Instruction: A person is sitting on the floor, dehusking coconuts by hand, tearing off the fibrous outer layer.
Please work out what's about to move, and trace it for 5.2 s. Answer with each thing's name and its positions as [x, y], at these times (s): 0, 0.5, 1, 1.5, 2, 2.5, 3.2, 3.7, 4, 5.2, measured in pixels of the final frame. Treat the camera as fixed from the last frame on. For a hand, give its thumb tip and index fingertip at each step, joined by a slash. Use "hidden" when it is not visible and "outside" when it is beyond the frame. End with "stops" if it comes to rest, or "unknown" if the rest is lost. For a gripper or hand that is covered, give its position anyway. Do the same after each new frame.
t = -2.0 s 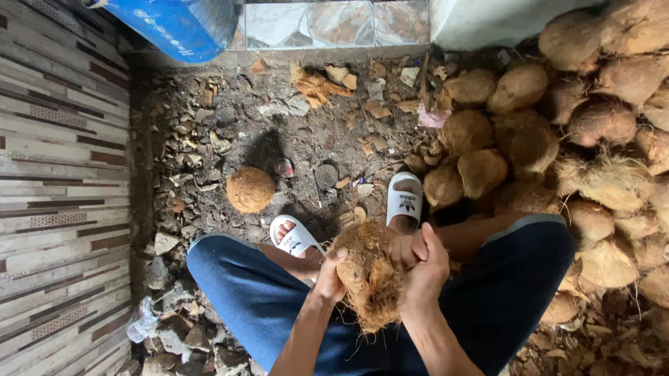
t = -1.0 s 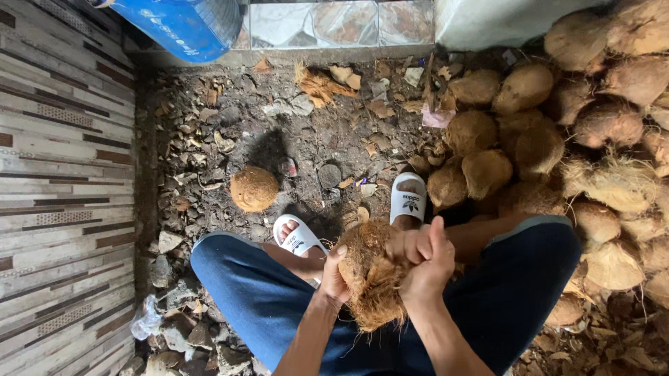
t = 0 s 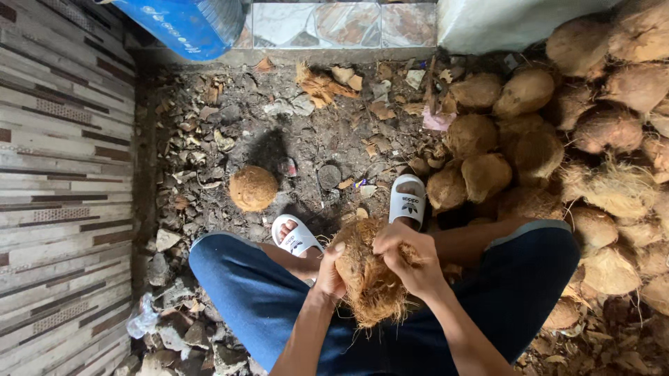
tuft of coconut husk fiber: hidden hidden hidden hidden hidden hidden [423, 256] [402, 269] [423, 254] [432, 260]
left hand: [349, 243]/[364, 232] [347, 249]/[355, 235] [344, 244]/[357, 242] [344, 255]/[366, 247] [346, 251]/[370, 240] [337, 252]/[357, 240] [341, 251]/[365, 239] [341, 251]/[360, 233] [340, 252]/[361, 228] [342, 260]/[365, 235]
right hand: [385, 255]/[378, 257] [378, 301]/[367, 289] [365, 278]/[365, 284] [362, 299]/[360, 298] [396, 256]/[390, 267] [365, 287]/[359, 282] [410, 247]/[406, 257] [389, 268]/[373, 271] [410, 247]/[401, 261] [437, 239]/[428, 260]

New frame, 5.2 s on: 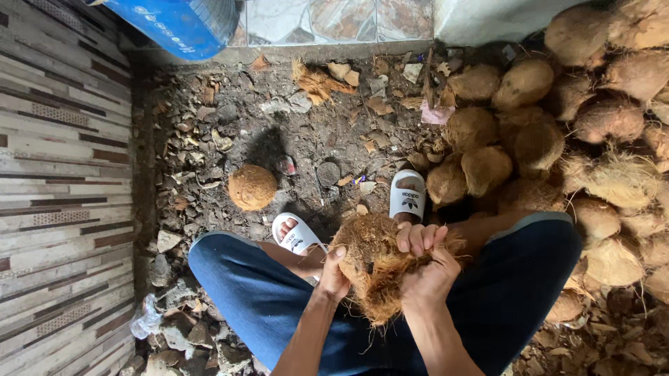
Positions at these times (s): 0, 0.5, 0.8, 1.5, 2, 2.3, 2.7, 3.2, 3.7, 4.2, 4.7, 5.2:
tuft of coconut husk fiber: [434, 254] [397, 267] [406, 252] [440, 248] [440, 252] [445, 251] [444, 245] [447, 242] [452, 239] [436, 237] [443, 249] [435, 237]
left hand: [344, 255]/[367, 230] [345, 256]/[369, 228] [353, 250]/[367, 231] [358, 250]/[364, 218] [357, 252]/[366, 227] [355, 250]/[367, 221] [357, 245]/[366, 220] [355, 242]/[369, 228] [353, 247]/[364, 226] [353, 246]/[368, 226] [352, 251]/[364, 224] [346, 242]/[354, 210]
right hand: [439, 233]/[430, 254] [373, 280]/[376, 269] [382, 249]/[386, 264] [438, 228]/[428, 262] [444, 220]/[436, 259] [468, 219]/[454, 258] [431, 221]/[417, 258] [446, 211]/[423, 248] [467, 209]/[453, 248] [419, 228]/[410, 255] [466, 214]/[451, 254] [396, 258]/[391, 228]

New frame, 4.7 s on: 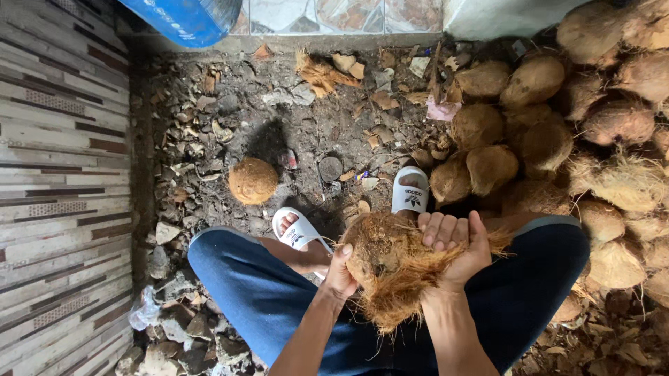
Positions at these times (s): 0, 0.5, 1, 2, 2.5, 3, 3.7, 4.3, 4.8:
fibrous brown coconut: [382, 261] [370, 255] [374, 266] [373, 269] [376, 260] [381, 263] [377, 264] [375, 279] [382, 264]
tuft of coconut husk fiber: [450, 254] [442, 242] [437, 244] [426, 254] [452, 240] [457, 243] [446, 246] [417, 240] [422, 235]
left hand: [355, 252]/[367, 224] [349, 243]/[358, 210] [355, 237]/[374, 235] [358, 240]/[375, 237] [353, 244]/[365, 225] [366, 264]/[370, 221] [362, 251]/[369, 218] [358, 247]/[369, 242] [360, 254]/[367, 218]
right hand: [474, 219]/[458, 259] [402, 262]/[397, 231] [400, 227]/[405, 251] [384, 293]/[380, 276] [455, 224]/[431, 262] [454, 220]/[436, 270] [429, 262]/[407, 247] [391, 257]/[386, 263] [450, 200]/[443, 240]

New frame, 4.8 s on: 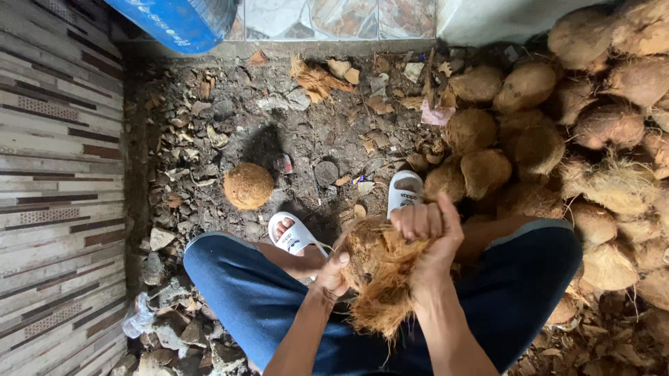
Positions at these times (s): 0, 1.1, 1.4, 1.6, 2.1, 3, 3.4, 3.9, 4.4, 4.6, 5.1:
tuft of coconut husk fiber: [416, 238] [418, 234] [430, 232] [427, 231] [439, 241] [438, 241] [414, 237] [418, 232] [420, 235] [419, 238] [428, 239]
left hand: [355, 258]/[362, 221] [354, 221]/[384, 235] [352, 261]/[377, 218] [411, 278]/[372, 221] [398, 255]/[380, 230] [408, 263]/[371, 217] [374, 238]/[354, 228] [370, 231]/[357, 218] [376, 217]/[361, 219] [374, 229]/[363, 226] [360, 220]/[347, 224]
right hand: [443, 203]/[437, 243] [384, 271]/[387, 259] [398, 241]/[403, 241] [396, 242]/[403, 233] [424, 233]/[430, 236] [439, 224]/[431, 241] [383, 279]/[392, 229] [419, 225]/[417, 262] [455, 218]/[447, 261] [404, 264]/[401, 235] [455, 218]/[451, 259]

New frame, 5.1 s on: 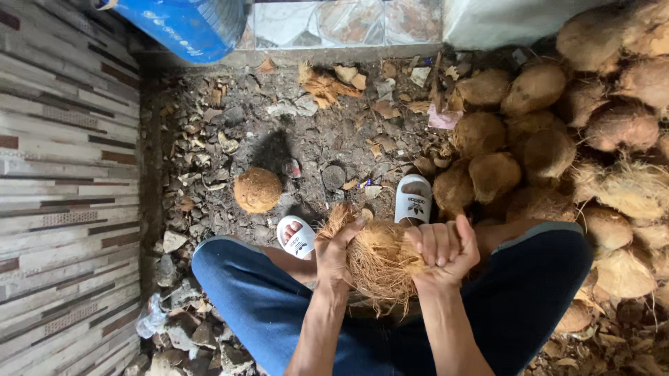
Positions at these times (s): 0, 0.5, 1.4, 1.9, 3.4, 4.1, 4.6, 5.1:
fibrous brown coconut: [378, 259] [359, 245] [367, 249] [369, 244] [362, 232] [357, 230] [354, 227] [340, 225]
tuft of coconut husk fiber: [431, 242] [410, 237] [417, 251] [401, 223] [465, 222] [465, 217] [482, 235] [496, 204]
left hand: [364, 223]/[352, 228] [354, 229]/[337, 238] [344, 219]/[331, 218] [349, 215]/[335, 212] [321, 220]/[327, 218] [318, 218]/[326, 218] [308, 212]/[315, 209] [282, 208]/[289, 203]
right hand: [458, 222]/[455, 263] [428, 244]/[406, 233] [432, 221]/[429, 250] [373, 274]/[420, 200] [460, 209]/[437, 236] [452, 206]/[432, 236] [431, 217]/[403, 223] [454, 203]/[438, 233]

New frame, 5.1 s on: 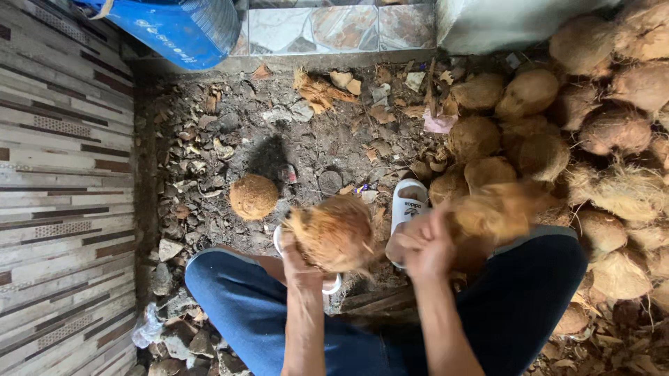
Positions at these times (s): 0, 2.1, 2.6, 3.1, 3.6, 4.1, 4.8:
fibrous brown coconut: [337, 233] hidden [349, 218] [366, 234] [372, 282] [379, 289] [388, 289]
tuft of coconut husk fiber: [491, 212] [309, 83] [314, 88] stops
right hand: [450, 211]/[434, 241] [316, 116]/[321, 89] [357, 177]/[336, 190] [398, 218]/[386, 220] [405, 235]/[389, 246] [406, 241]/[394, 248] [441, 253]/[416, 245]

